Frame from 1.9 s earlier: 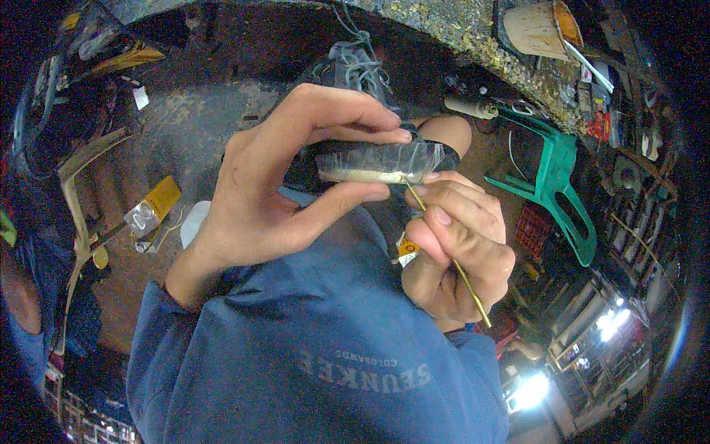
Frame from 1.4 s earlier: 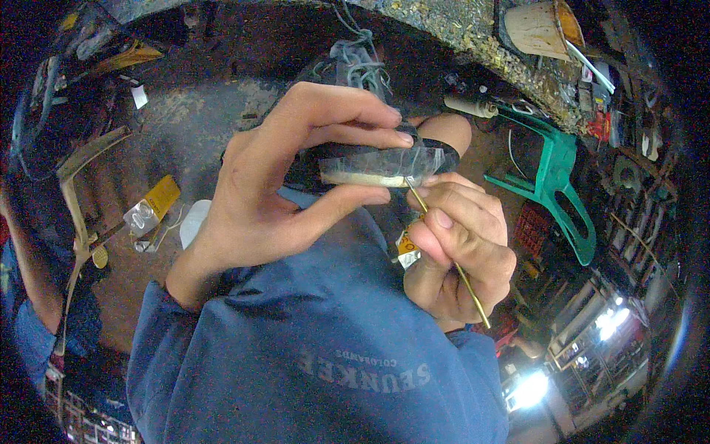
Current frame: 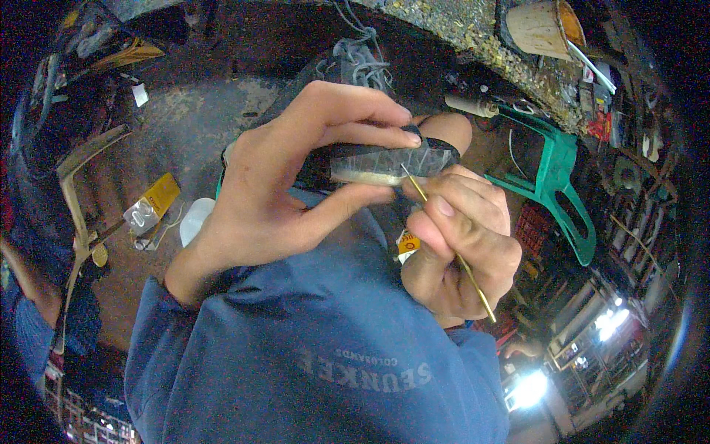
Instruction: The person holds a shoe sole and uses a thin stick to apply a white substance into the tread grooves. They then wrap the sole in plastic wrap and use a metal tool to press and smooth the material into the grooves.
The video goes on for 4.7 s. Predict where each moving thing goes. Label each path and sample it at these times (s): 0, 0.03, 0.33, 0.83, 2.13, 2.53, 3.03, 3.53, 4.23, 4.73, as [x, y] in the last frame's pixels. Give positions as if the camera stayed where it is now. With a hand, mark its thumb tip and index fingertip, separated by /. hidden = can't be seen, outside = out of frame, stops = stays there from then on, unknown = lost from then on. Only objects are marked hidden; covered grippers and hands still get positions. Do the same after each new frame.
black sneaker with white treaded sole: [377, 166] [377, 167] [380, 165] [382, 164] [403, 165] [406, 165] [406, 167] [411, 170] [420, 179] [413, 175]
left hand: [373, 190]/[384, 111] [374, 189]/[384, 110] [376, 189]/[386, 105] [381, 187]/[393, 105] [409, 123]/[406, 112] [409, 128]/[409, 117] [411, 132]/[411, 121] [407, 139]/[408, 126] [414, 147]/[405, 135] [416, 140]/[408, 137]
right hand: [382, 219]/[437, 210] [383, 219]/[437, 211] [385, 220]/[441, 213] [387, 223]/[439, 214] [387, 230]/[441, 218] [382, 220]/[433, 212] [390, 214]/[443, 211] [392, 214]/[444, 216] [394, 223]/[450, 226] [386, 220]/[443, 222]

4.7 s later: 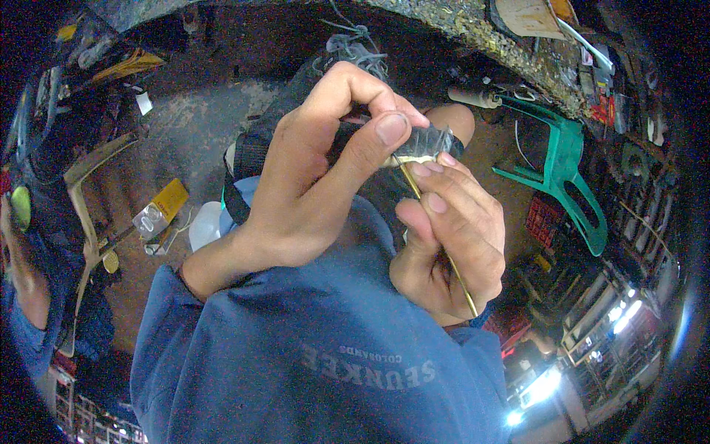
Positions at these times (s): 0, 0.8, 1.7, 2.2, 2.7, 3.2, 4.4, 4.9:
black sneaker with white treaded sole: [402, 155] [401, 157] [392, 161] [392, 162] [387, 162] [379, 157] [393, 158] [393, 159]
thin brass-colored stick: [438, 234] [443, 235] [439, 240] [442, 238] [444, 236] [467, 238] [455, 230] [454, 226]
left hand: [400, 118]/[396, 119] [397, 117]/[396, 121] [398, 129]/[382, 125] [399, 129]/[385, 124] [390, 118]/[388, 127] [369, 99]/[371, 125] [393, 122]/[380, 120] [395, 124]/[380, 119]
right hand: [378, 202]/[434, 200] [386, 192]/[444, 194] [383, 199]/[440, 204] [385, 192]/[442, 196] [415, 201]/[451, 198] [449, 221]/[479, 206] [402, 190]/[456, 194] [400, 191]/[456, 195]

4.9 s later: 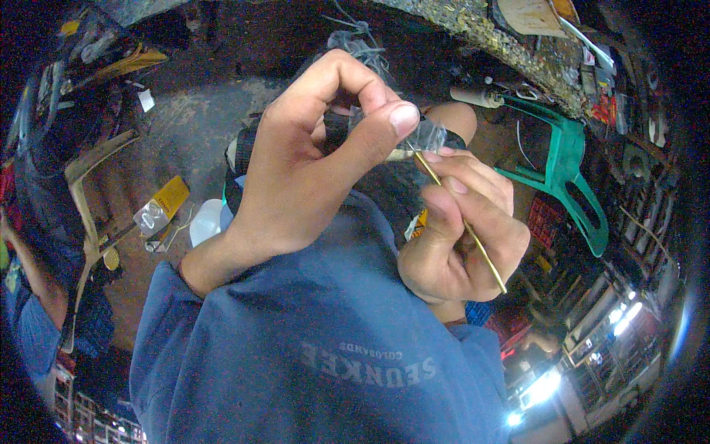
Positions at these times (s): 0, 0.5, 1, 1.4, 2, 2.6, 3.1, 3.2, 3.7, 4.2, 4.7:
black sneaker with white treaded sole: [397, 151] [394, 150] [395, 145] [393, 142] [393, 140] [390, 142] [394, 145] [398, 149] [391, 136] [396, 133] [391, 129]
thin brass-colored stick: [459, 218] [463, 219] [495, 132] [493, 136] [490, 137] [490, 135] [489, 135] [489, 135] [518, 90] [484, 119] [478, 116]
left hand: [400, 116]/[384, 111] [397, 109]/[387, 112] [397, 111]/[392, 103] [393, 108]/[390, 107] [396, 102]/[384, 101] [389, 101]/[383, 99] [396, 110]/[382, 105] [398, 112]/[382, 105] [386, 96]/[373, 93] [393, 99]/[370, 88] [391, 96]/[373, 54]
right hand: [404, 182]/[461, 187] [430, 195]/[467, 184] [436, 118]/[475, 122] [435, 108]/[477, 132] [433, 102]/[477, 129] [421, 109]/[478, 124] [422, 110]/[477, 124] [423, 110]/[477, 123] [501, 93]/[504, 101] [422, 122]/[479, 115] [410, 110]/[468, 110]

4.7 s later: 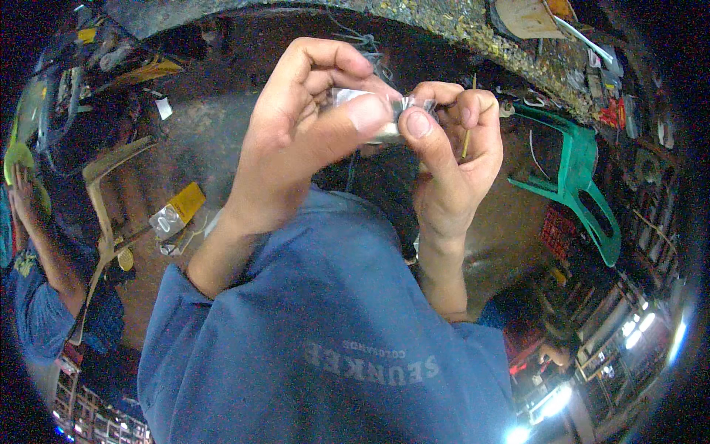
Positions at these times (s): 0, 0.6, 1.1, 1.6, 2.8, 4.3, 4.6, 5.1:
black sneaker with white treaded sole: [383, 135] [371, 105] [383, 88] [375, 115] [340, 146] [389, 120] [369, 114] [378, 113]
thin brass-colored stick: [469, 120] [464, 103] [473, 106] [483, 110] [450, 147] hidden [442, 115] hidden
left hand: [376, 104]/[365, 66] [357, 66]/[348, 30] [369, 42]/outside [384, 87]/[353, 10] [315, 74]/[326, 34] [383, 115]/[381, 59] [368, 89]/[360, 60] [370, 100]/[363, 62]
right hand: [401, 117]/[460, 115] [402, 105]/[455, 93] [455, 66]/[483, 61] [413, 101]/[465, 91] [357, 146]/[428, 143] [446, 56]/[452, 73] [385, 101]/[428, 91] [408, 109]/[440, 105]

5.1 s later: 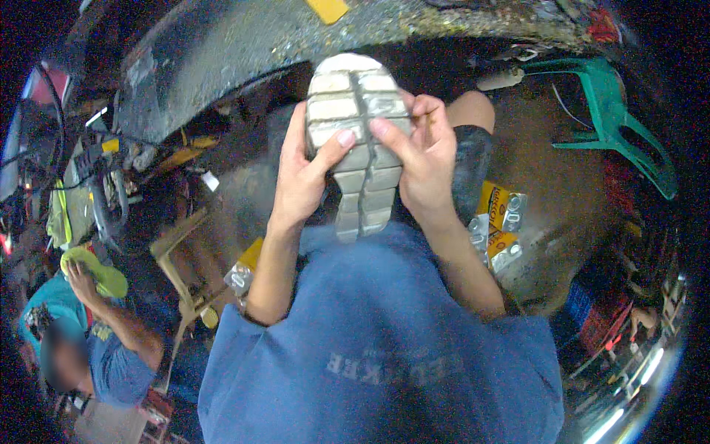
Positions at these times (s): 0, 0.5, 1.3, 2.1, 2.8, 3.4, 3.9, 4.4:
black sneaker with white treaded sole: [359, 142] [328, 151] [318, 157] [343, 153] [386, 178] [384, 190] stops
silver metal tool: hidden outside outside [517, 49] [558, 187] [470, 234] [459, 240] [458, 239]
left hand: [346, 135]/[332, 102] [312, 162]/[313, 114] [328, 168]/[318, 124] [332, 152]/[324, 97] [379, 180]/[396, 114] [392, 202]/[403, 138] [398, 210]/[402, 152] [400, 213]/[402, 150]
right hand: [379, 129]/[412, 109] [514, 90]/[503, 89] [463, 107]/[472, 93] outside/[498, 3] [539, 195]/[541, 151] [413, 216]/[430, 190] [398, 211]/[405, 199] [396, 209]/[405, 198]

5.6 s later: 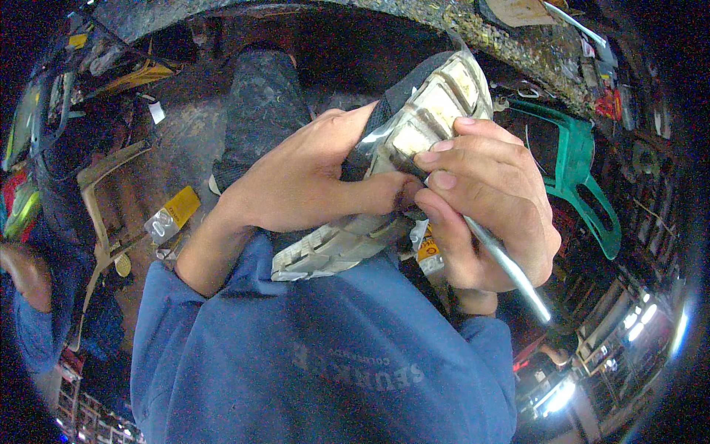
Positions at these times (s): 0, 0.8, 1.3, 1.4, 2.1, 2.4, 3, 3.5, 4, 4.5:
black sneaker with white treaded sole: [388, 166] [388, 177] [386, 178] [388, 177] [396, 178] stops
left hand: [403, 197]/[419, 141] [398, 132]/[412, 159] [398, 132]/[419, 152] [401, 137]/[419, 149] [402, 179]/[417, 148] [401, 177]/[417, 150] [402, 180]/[414, 153] [398, 178]/[412, 150] [391, 177]/[408, 155] [392, 180]/[407, 154]
right hand: [420, 190]/[450, 181] [411, 195]/[435, 185] [413, 196]/[438, 188] [413, 196]/[441, 186] [414, 195]/[440, 187] [414, 196]/[437, 186] [417, 201]/[438, 192] [423, 200]/[443, 193] [421, 204]/[444, 197] [425, 209]/[448, 198]

